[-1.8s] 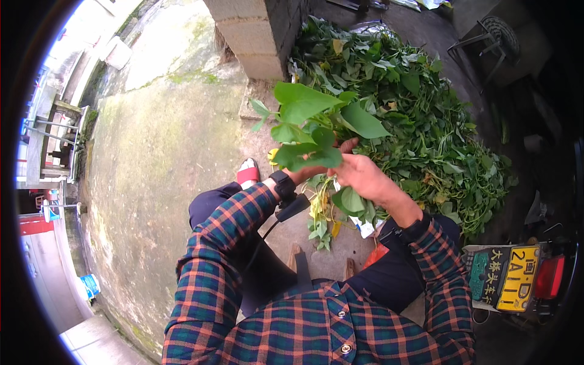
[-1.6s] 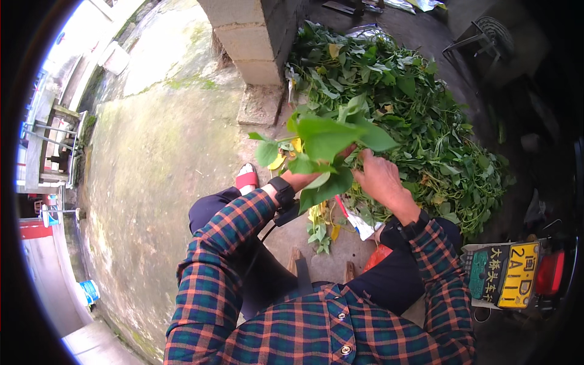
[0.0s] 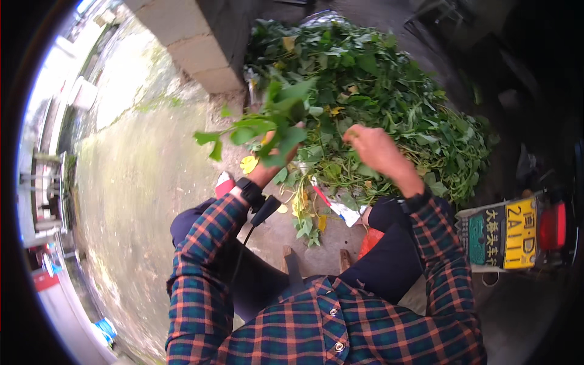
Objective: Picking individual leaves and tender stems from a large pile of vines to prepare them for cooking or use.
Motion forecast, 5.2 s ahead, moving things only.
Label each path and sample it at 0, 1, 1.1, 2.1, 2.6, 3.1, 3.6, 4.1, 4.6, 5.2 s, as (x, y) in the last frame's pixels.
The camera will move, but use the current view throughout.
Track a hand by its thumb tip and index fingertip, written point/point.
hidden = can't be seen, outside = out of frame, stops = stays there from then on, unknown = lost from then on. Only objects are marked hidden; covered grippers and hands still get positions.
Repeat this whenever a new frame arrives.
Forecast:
leafy vine with a yellow leaf: hidden hidden hidden (389, 110) (320, 157) (316, 173) (322, 191) (321, 178) (326, 194) (321, 199)
handful of picked leaves: hidden hidden hidden hidden (342, 226) (334, 250) (356, 264) (356, 262) (378, 241) (349, 228)
left hand: (293, 131)/(296, 133) (243, 98)/(241, 94) (247, 96)/(245, 92) (270, 109)/(268, 102) (323, 162)/(329, 163) (325, 175)/(333, 173) (330, 185)/(332, 189) (327, 184)/(332, 186) (330, 195)/(329, 192) (327, 202)/(320, 204)
right hand: (344, 137)/(344, 132) (362, 137)/(372, 140) (345, 139)/(353, 141) (418, 125)/(416, 132) (335, 190)/(330, 193) (319, 218)/(316, 225) (350, 217)/(327, 224) (355, 225)/(345, 234) (372, 213)/(371, 207) (350, 220)/(353, 213)

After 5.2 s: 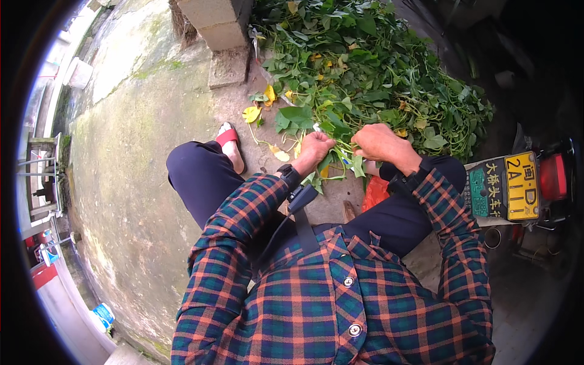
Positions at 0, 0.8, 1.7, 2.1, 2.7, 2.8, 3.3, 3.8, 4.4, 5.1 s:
leafy vine with a yellow leaf: (330, 135) (340, 133) (331, 142) (327, 149) (329, 149) (329, 150) (328, 145) (324, 147) (330, 147) (332, 137)
handful of picked leaves: (359, 162) hidden (367, 190) (361, 194) (352, 199) (351, 200) (350, 199) (354, 196) (353, 199) (360, 196)
left hand: (335, 140)/(328, 142) (340, 133)/(338, 129) (334, 137)/(334, 137) (326, 142)/(323, 133) (335, 146)/(331, 141) (334, 145)/(331, 141) (331, 142)/(332, 144) (333, 141)/(331, 147) (336, 144)/(335, 139) (335, 142)/(336, 142)
right hand: (360, 153)/(362, 148) (367, 141)/(369, 138) (361, 162)/(357, 168) (345, 182)/(352, 177) (328, 170)/(328, 182) (329, 173)/(322, 179) (338, 171)/(333, 174) (343, 172)/(338, 171) (331, 164)/(328, 172) (348, 176)/(348, 170)

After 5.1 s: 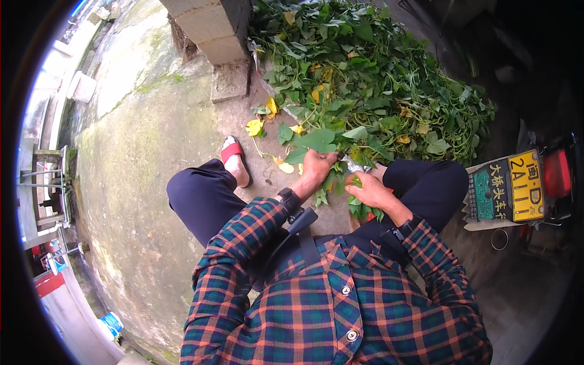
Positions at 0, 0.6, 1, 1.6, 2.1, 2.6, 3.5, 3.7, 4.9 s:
leafy vine with a yellow leaf: (333, 149) (424, 86) hidden hidden hidden hidden hidden hidden hidden
handful of picked leaves: (363, 206) (483, 67) (472, 102) (446, 157) (407, 213) hidden hidden hidden hidden
left hand: (337, 154)/(337, 154) (327, 109)/(334, 115) (279, 73)/(279, 86) (302, 110)/(301, 98) (306, 141)/(306, 126) (328, 147)/(331, 135) (310, 139)/(310, 135) (321, 116)/(319, 109) (321, 96)/(316, 86)
right hand: (351, 187)/(350, 181) (473, 81)/(482, 90) (433, 107)/(434, 111) (440, 146)/(442, 144) (403, 213)/(404, 210) (425, 171)/(424, 171) (376, 59)/(378, 68) (375, 54)/(375, 66) (370, 74)/(367, 78)

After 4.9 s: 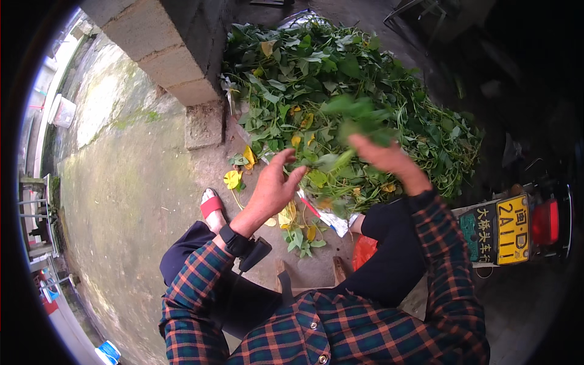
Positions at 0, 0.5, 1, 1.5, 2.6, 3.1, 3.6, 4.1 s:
vine sprig with heart-shaped leaves: hidden hidden hidden (345, 89) (316, 142) (323, 185) (321, 187) (297, 158)
left hand: (302, 169)/(297, 154) (299, 201)/(294, 184) (287, 211)/(283, 193) (300, 212)/(298, 195) (295, 176)/(296, 171) (307, 189)/(312, 180) (303, 190)/(308, 182) (286, 177)/(287, 168)
right hand: (359, 140)/(355, 140) (422, 137)/(430, 147) (368, 87)/(373, 81) (340, 106)/(347, 108) (353, 164)/(352, 156) (335, 142)/(334, 139) (345, 131)/(343, 127) (337, 184)/(338, 169)

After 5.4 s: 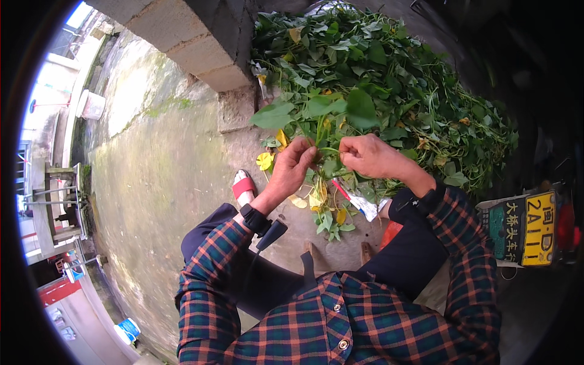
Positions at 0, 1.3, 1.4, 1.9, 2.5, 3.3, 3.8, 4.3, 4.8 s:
vine sprig with heart-shaped leaves: (321, 123) (328, 155) (324, 163) (328, 154) (320, 139) (320, 129) (323, 135) (302, 106) (505, 94)
left hand: (313, 150)/(316, 149) (312, 158)/(315, 147) (304, 159)/(307, 148) (310, 156)/(311, 148) (312, 155)/(314, 151) (314, 153)/(314, 151) (313, 154)/(310, 156) (310, 138)/(313, 137) (337, 163)/(333, 150)
right hand: (345, 160)/(342, 159) (354, 146)/(354, 137) (362, 125)/(364, 131) (357, 124)/(356, 137) (352, 132)/(348, 144) (336, 146)/(332, 146) (347, 142)/(351, 137) (329, 176)/(339, 163) (497, 133)/(510, 123)

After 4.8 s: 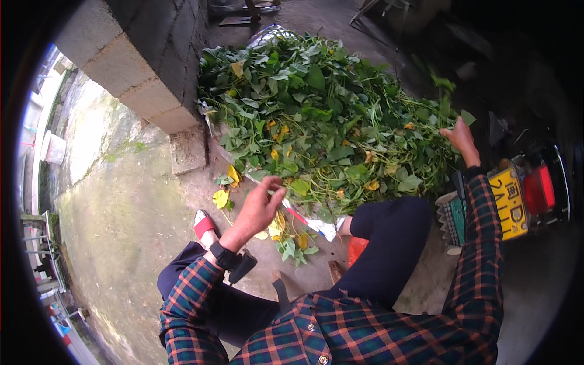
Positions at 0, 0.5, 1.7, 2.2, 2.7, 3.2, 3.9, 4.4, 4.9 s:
large-leafed vine sprig: hidden hidden (286, 167) (274, 161) (286, 190) (287, 206) (285, 214) (280, 192) (264, 179)
plucked green leaf with stem: hidden hidden hidden hidden hidden (325, 215) (322, 235) (317, 190) (328, 162)
left hand: (283, 193)/(279, 182) (281, 206)/(277, 198) (277, 180)/(273, 158) (278, 196)/(277, 173) (276, 199)/(278, 183) (283, 205)/(277, 192) (278, 212)/(273, 202) (266, 196)/(264, 189) (259, 193)/(257, 174)
right hand: (442, 130)/(453, 117) (332, 103)/(337, 98) (289, 164)/(289, 164) (298, 136)/(298, 138) (307, 136)/(316, 138) (314, 218)/(305, 209) (311, 227)/(313, 222) (302, 159)/(301, 161) (312, 135)/(317, 142)

